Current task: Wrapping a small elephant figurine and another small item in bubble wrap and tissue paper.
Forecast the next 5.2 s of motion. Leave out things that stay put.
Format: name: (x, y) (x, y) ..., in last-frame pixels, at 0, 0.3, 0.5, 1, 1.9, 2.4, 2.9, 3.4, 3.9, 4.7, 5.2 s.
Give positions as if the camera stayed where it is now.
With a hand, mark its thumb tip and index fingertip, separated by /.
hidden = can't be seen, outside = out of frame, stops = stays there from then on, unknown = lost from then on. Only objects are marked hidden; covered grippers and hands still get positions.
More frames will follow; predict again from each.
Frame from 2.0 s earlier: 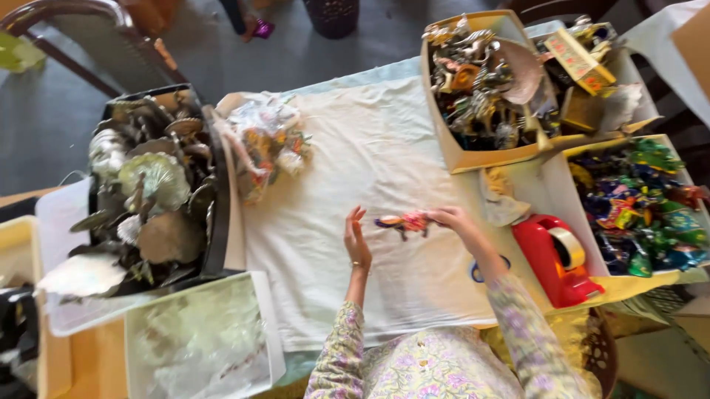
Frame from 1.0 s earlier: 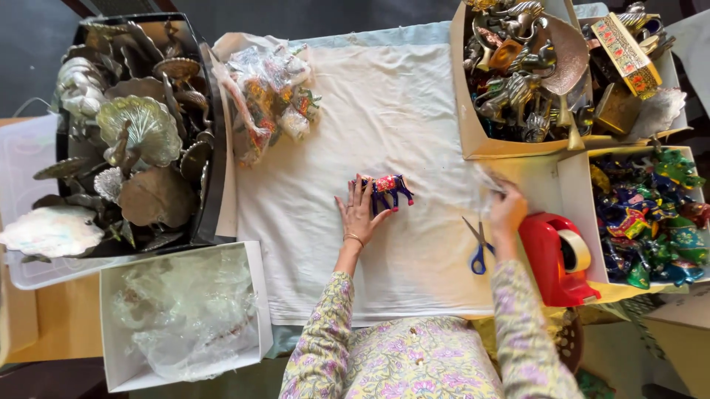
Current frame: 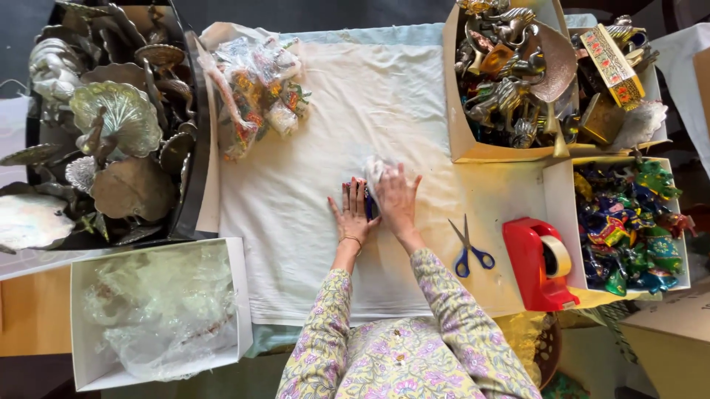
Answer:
blue and red painted animal figurine: (371, 203) (370, 202) (367, 205) (366, 210) (375, 203) (372, 206) (372, 203) (377, 203) (382, 203) (389, 216) (395, 224)
small white wiping cloth: (378, 174) (376, 175) (373, 178) (366, 180) (378, 177) (374, 187) (388, 187) (386, 189) (406, 187) (417, 192) (400, 204)
left hand: (383, 220)/(360, 181) (383, 221)/(358, 182) (378, 222)/(355, 183) (372, 214)/(356, 185) (389, 220)/(362, 184) (387, 222)/(361, 184) (381, 226)/(366, 184) (388, 221)/(366, 184) (376, 203)/(369, 192) (377, 210)/(371, 207) (392, 219)/(389, 208)
right hand: (378, 186)/(384, 170) (376, 189)/(381, 171) (372, 190)/(382, 171) (365, 196)/(376, 175) (377, 187)/(393, 170) (375, 192)/(381, 178) (389, 194)/(388, 177) (381, 181)/(384, 180) (397, 194)/(396, 190) (417, 186)/(415, 185) (392, 186)/(393, 198)

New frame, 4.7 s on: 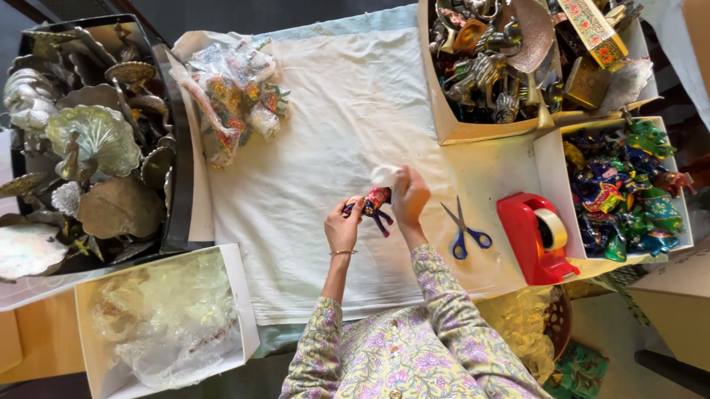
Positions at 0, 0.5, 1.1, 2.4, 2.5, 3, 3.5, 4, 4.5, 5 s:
blue and red painted animal figurine: (374, 204) (376, 211) (368, 184) (387, 192) (389, 191) (381, 208) (368, 194) (372, 195) (376, 194) (378, 200)
small white wiping cloth: (386, 176) (372, 189) (342, 198) (415, 212) (414, 205) (401, 189) (355, 201) (365, 200) (360, 198) (357, 206)
left hand: (361, 200)/(355, 198) (373, 207)/(369, 197) (336, 202)/(340, 197) (372, 205)/(368, 190) (374, 208)/(374, 195) (366, 201)/(379, 196) (354, 205)/(357, 198) (367, 209)/(366, 198) (362, 208)/(366, 200) (360, 212)/(364, 202)
right hand: (395, 171)/(394, 170) (371, 174)/(375, 186) (360, 211)/(349, 192) (431, 179)/(412, 179) (427, 175)/(402, 175) (398, 176)/(392, 173) (356, 209)/(353, 188) (366, 212)/(372, 188) (358, 225)/(352, 203) (363, 233)/(354, 212)

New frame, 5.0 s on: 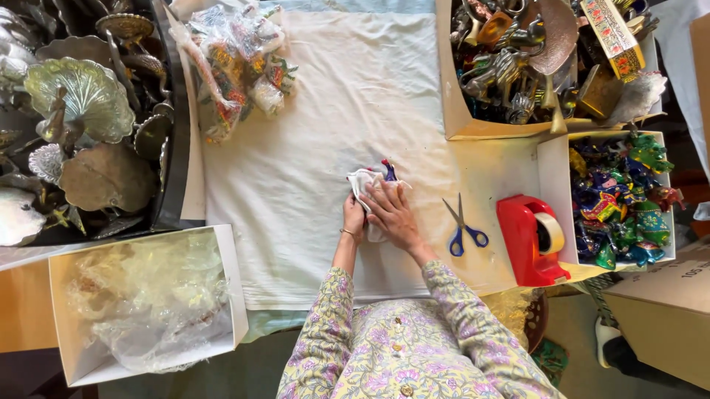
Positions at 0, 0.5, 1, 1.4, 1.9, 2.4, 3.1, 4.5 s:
blue and red painted animal figurine: (379, 182) (373, 201) (382, 195) (382, 168) (376, 178) (370, 187) (380, 173) (379, 176)
small white wiping cloth: (365, 185) (389, 189) (404, 173) (455, 187) (375, 165) (370, 148) (384, 189) (400, 175)
left hand: (360, 192)/(364, 183) (366, 191)/(374, 185) (369, 184)/(378, 181) (383, 180)/(386, 166) (374, 196)/(362, 172) (379, 201)/(361, 173) stops
right hand: (368, 213)/(362, 191) (395, 170)/(394, 165) (420, 154)/(413, 157) (427, 150)/(418, 153) (375, 167)/(379, 160) (374, 147)/(376, 142) (399, 205)/(392, 182) (405, 187)/(415, 174)

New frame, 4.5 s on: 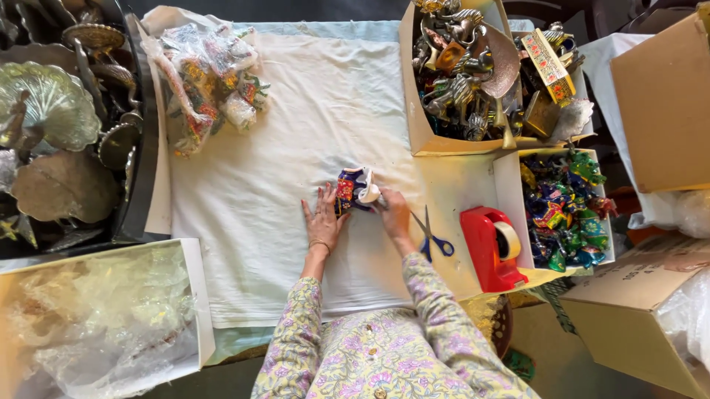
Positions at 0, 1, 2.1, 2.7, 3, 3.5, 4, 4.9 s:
blue and red painted animal figurine: (348, 191) (350, 188) (353, 192) (349, 191) (348, 191) (350, 194) (364, 207) (347, 208)
small white wiping cloth: (368, 190) (361, 196) (377, 192) (370, 186) (374, 175) (382, 183) (392, 187) (345, 177)
left hand: (348, 214)/(333, 187) (348, 214)/(335, 187) (349, 215)/(335, 188) (347, 214)/(335, 188) (346, 214)/(333, 187) (343, 214)/(334, 188) (374, 228)/(388, 216) (356, 220)/(337, 188)
right hand: (374, 200)/(382, 188) (360, 213)/(363, 199) (380, 202)/(381, 190) (375, 194)/(378, 184) (378, 180)/(382, 173) (387, 179)/(383, 176) (408, 189)/(397, 183) (349, 186)/(354, 167)

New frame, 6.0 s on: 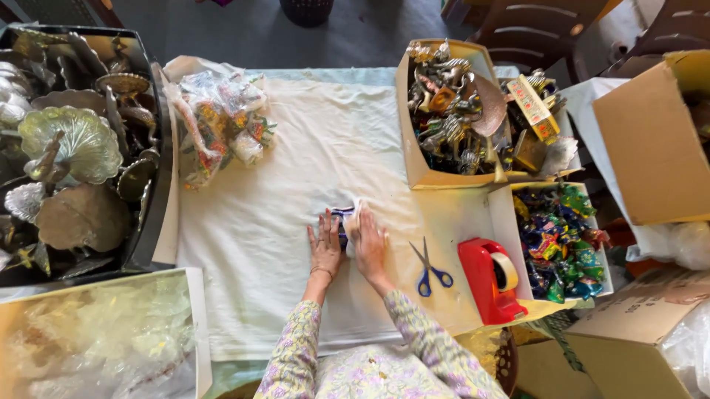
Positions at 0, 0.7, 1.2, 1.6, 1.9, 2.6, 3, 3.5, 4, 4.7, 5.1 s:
blue and red painted animal figurine: (343, 225) (349, 229) (351, 228) (351, 232) (347, 241) (336, 238) (339, 235) (344, 231) (342, 233) (338, 234) (344, 229)
small white wiping cloth: (354, 219) (364, 239) (360, 242) (372, 236) (363, 232) (342, 224) (352, 222) (363, 218) (357, 224) (347, 220) (367, 211)
left hand: (341, 246)/(335, 217) (353, 252)/(336, 221) (352, 254)/(336, 220) (357, 263)/(334, 219) (345, 257)/(355, 217) (334, 242)/(332, 233) (342, 234)/(340, 224) (350, 240)/(338, 226) stops
right hand: (353, 231)/(363, 209) (364, 246)/(369, 231) (359, 252)/(367, 235) (378, 228)/(379, 227) (367, 224)/(367, 222) (341, 237)/(347, 229) (347, 231)/(350, 214) (373, 203)/(365, 222) (351, 233)/(364, 220) (355, 229)/(354, 215) (370, 204)/(360, 203)

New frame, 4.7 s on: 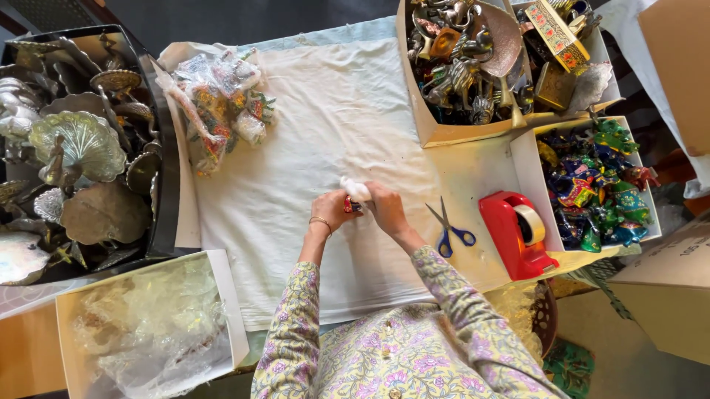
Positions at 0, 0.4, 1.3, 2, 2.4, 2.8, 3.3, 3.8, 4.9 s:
blue and red painted animal figurine: (351, 205) (356, 200) (358, 203) (368, 195) (354, 192) (352, 202) stops
small white wiping cloth: (355, 190) (379, 179) (388, 194) (409, 199) (364, 195) (355, 182) (347, 176) (349, 174) (376, 212)
left hand: (363, 215)/(348, 201) (361, 210)/(351, 196) (360, 212)/(352, 199) (376, 216)/(353, 182) (358, 218)/(339, 189) (368, 216)/(337, 189) (368, 218)/(336, 190) (369, 217)/(337, 189) (340, 188)/(329, 191)
right hand: (364, 198)/(362, 184) (382, 171)/(372, 172) (410, 185)/(386, 184) (420, 191)/(422, 186) (360, 207)/(363, 185) (352, 187)/(360, 173) (342, 167)/(354, 177) (349, 182)/(350, 165) (378, 231)/(375, 206)

